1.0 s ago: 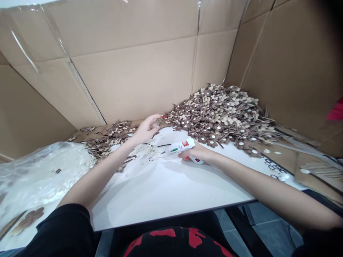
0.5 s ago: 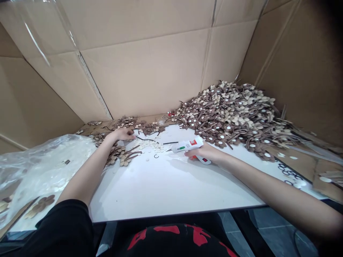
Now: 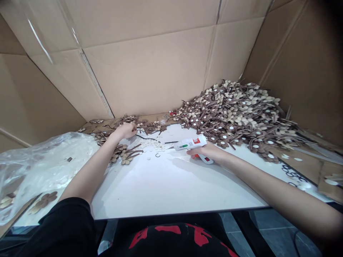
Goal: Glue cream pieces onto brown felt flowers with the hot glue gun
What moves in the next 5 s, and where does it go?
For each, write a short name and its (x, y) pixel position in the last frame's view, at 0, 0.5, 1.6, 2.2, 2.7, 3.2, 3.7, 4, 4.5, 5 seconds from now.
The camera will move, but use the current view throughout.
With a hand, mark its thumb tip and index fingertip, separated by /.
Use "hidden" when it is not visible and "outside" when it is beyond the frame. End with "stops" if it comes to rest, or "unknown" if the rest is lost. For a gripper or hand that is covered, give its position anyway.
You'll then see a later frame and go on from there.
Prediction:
white hot glue gun: (196, 144) (198, 141) (203, 134) (203, 135) (197, 146) stops
brown felt flower with stems: (134, 130) (156, 134) (181, 145) (170, 160) stops
left hand: (137, 132)/(137, 130) (160, 143)/(161, 133) (181, 149)/(182, 146) (163, 151)/(164, 153) (149, 143)/(150, 143) (149, 144)/(150, 143) (149, 145)/(149, 144) (148, 145)/(147, 145) (145, 145)/(147, 146) (159, 149)/(158, 150)
right hand: (189, 153)/(189, 151) (190, 150)/(192, 148) (193, 141)/(194, 141) (192, 144)/(193, 145) (195, 158)/(197, 157) (196, 158)/(197, 157) (196, 158)/(197, 157) (196, 158)/(196, 156) (195, 158)/(192, 155) (194, 158)/(192, 154)

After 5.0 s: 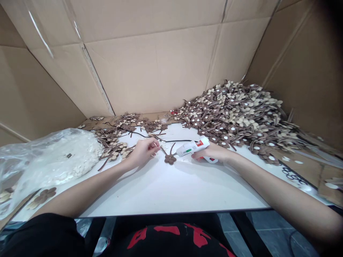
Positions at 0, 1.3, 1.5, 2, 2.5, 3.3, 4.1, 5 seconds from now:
left hand: (160, 148)/(158, 148) (168, 153)/(167, 155) (168, 153)/(168, 156) (169, 154)/(170, 157) (170, 158)/(172, 160) (169, 159)/(173, 162) (169, 160)/(173, 162) (170, 160)/(171, 158)

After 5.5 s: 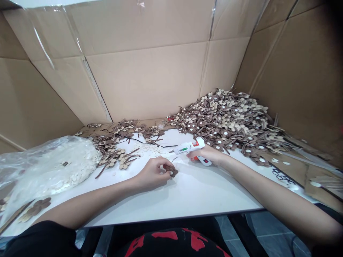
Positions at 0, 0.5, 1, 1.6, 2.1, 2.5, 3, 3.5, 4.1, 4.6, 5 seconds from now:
brown felt flower with stems: hidden hidden hidden (146, 133) (167, 164) stops
left hand: (167, 172)/(175, 170) (206, 137)/(207, 126) (150, 125)/(152, 124) (148, 129)/(149, 128) (165, 163)/(170, 162) (155, 157)/(160, 157) (157, 155)/(165, 154) (157, 155)/(164, 155) (162, 152)/(168, 153) (168, 153)/(170, 155) (168, 153)/(170, 156)

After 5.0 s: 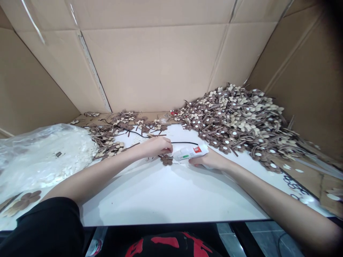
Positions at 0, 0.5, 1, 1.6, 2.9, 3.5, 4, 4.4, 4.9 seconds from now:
left hand: (170, 151)/(171, 154) (169, 151)/(171, 154) (167, 153)/(172, 155) (166, 151)/(168, 154) stops

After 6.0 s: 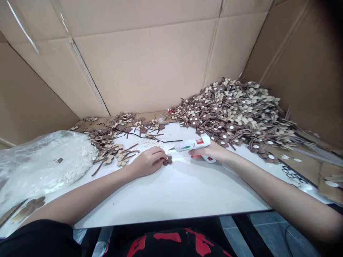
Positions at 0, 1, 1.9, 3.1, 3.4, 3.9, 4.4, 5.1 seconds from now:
white hot glue gun: (198, 143) (197, 143) (198, 142) (197, 140) (196, 140) (197, 141) (198, 139) (200, 135)
brown felt flower with stems: (168, 160) (167, 160) (171, 169) hidden hidden hidden hidden hidden
brown felt flower with stems: hidden hidden hidden hidden hidden hidden (147, 118) (166, 159)
left hand: (162, 160)/(168, 160) (161, 160)/(168, 161) (171, 171)/(170, 165) (158, 138)/(158, 141) (137, 128)/(139, 127) (147, 127)/(148, 122) (150, 121)/(152, 113) (170, 155)/(169, 156)
right hand: (192, 154)/(190, 153) (192, 153)/(192, 153) (192, 152)/(191, 150) (191, 149)/(190, 148) (190, 149)/(190, 148) (190, 149)/(190, 148) (191, 147)/(191, 148) (192, 144)/(193, 143)

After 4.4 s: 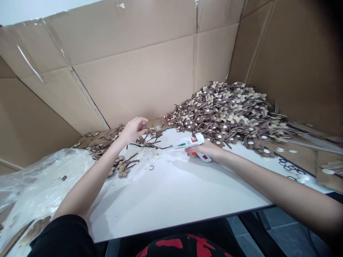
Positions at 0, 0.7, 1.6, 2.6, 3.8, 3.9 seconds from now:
white hot glue gun: (193, 142) (195, 139) (190, 145) (189, 148) stops
brown felt flower with stems: (144, 128) (166, 165) (163, 166) (164, 160) stops
left hand: (147, 130)/(148, 122) (169, 161)/(169, 162) (163, 170)/(166, 172) (158, 153)/(158, 152) (159, 154)/(159, 155) (159, 153)/(159, 155)
right hand: (188, 151)/(188, 151) (188, 147)/(189, 147) (187, 155)/(185, 153) (188, 158)/(190, 159) stops

